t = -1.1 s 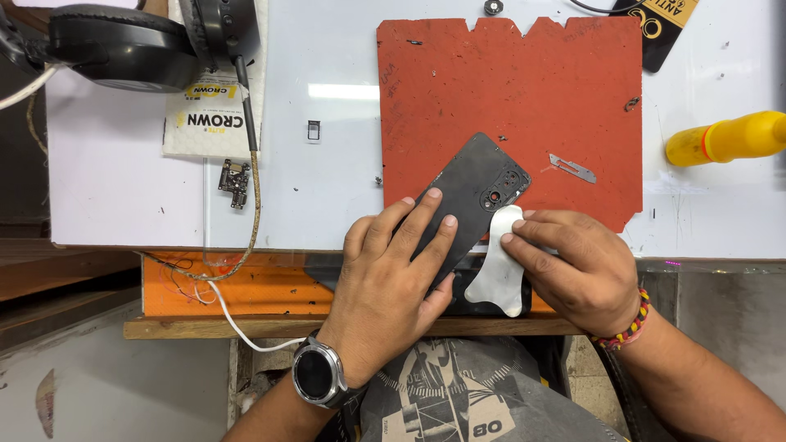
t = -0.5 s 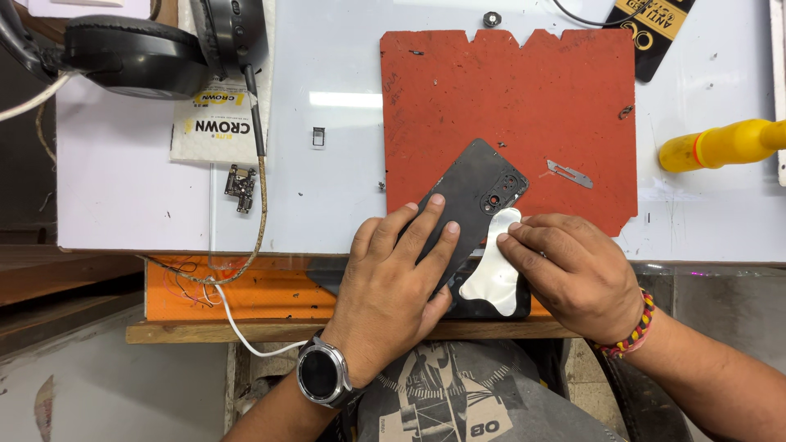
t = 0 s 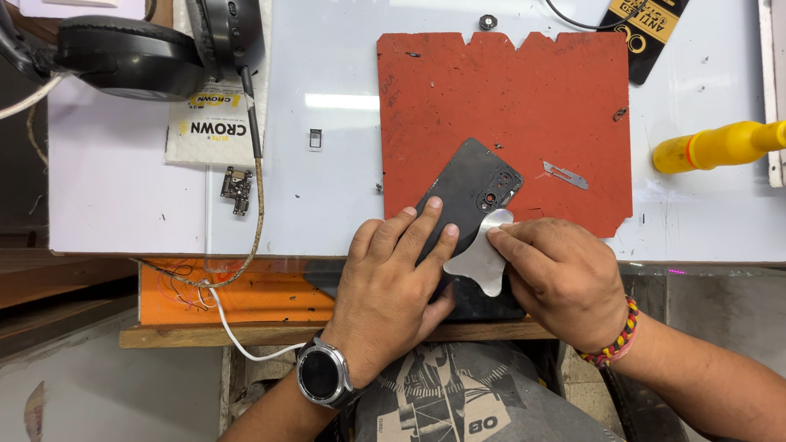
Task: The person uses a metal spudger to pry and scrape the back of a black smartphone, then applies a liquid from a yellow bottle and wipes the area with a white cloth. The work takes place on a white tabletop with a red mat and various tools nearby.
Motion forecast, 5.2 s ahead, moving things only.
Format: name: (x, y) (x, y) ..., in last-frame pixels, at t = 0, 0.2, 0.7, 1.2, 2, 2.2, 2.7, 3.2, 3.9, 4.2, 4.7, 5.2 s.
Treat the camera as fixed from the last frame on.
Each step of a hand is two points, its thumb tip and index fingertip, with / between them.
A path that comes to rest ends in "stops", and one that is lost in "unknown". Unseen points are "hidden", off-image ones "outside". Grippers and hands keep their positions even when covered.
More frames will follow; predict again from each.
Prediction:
flat metal spudger: (484, 254) (478, 242) (464, 242) (500, 236) (497, 229) (497, 229) (472, 237) (553, 257) (595, 149) (598, 140) stops
scalpel blade: (566, 174) (566, 174) (566, 174) (566, 174) (566, 174) (566, 174) (566, 174) (566, 174) (566, 174) (554, 169) (550, 177) (517, 167)
left hand: (450, 291)/(450, 233) (454, 293)/(449, 242) (457, 295)/(444, 263) (456, 295)/(453, 237) (459, 293)/(453, 233) (457, 292)/(453, 233) (456, 288)/(441, 260) (453, 299)/(453, 238) (462, 319)/(471, 266) (454, 313)/(467, 259) outside (604, 383)/(610, 297)
right hand: (514, 256)/(495, 232) (506, 252)/(491, 230) (499, 252)/(482, 228) (529, 237)/(506, 216) (528, 234)/(504, 208) (526, 231)/(503, 208) (510, 248)/(486, 221) (543, 243)/(534, 222) (592, 173)/(621, 135) (556, 194)/(561, 170) (559, 185)/(566, 172) (530, 179)/(527, 162)

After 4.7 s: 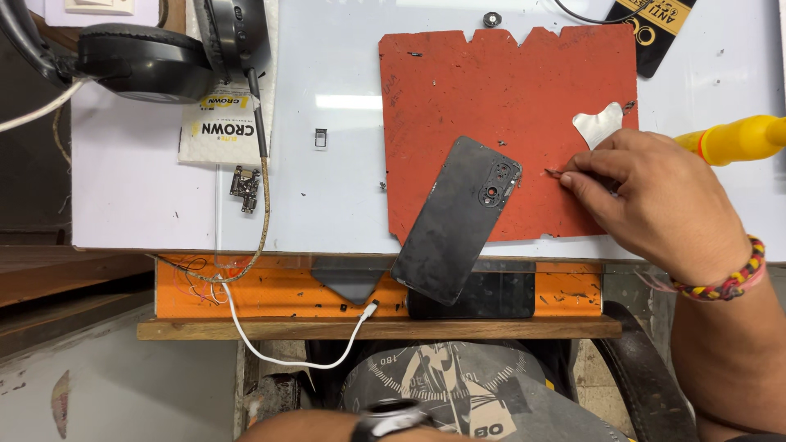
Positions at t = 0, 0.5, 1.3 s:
black smartphone: (457, 220) (457, 220) (441, 227)
scalpel blade: (558, 174) (523, 164) (505, 198)
left hand: outside (610, 382)/(617, 296) (490, 254)/(434, 177)
right hand: (569, 182)/(576, 169) (538, 176)/(535, 159) (519, 205)/(509, 196)

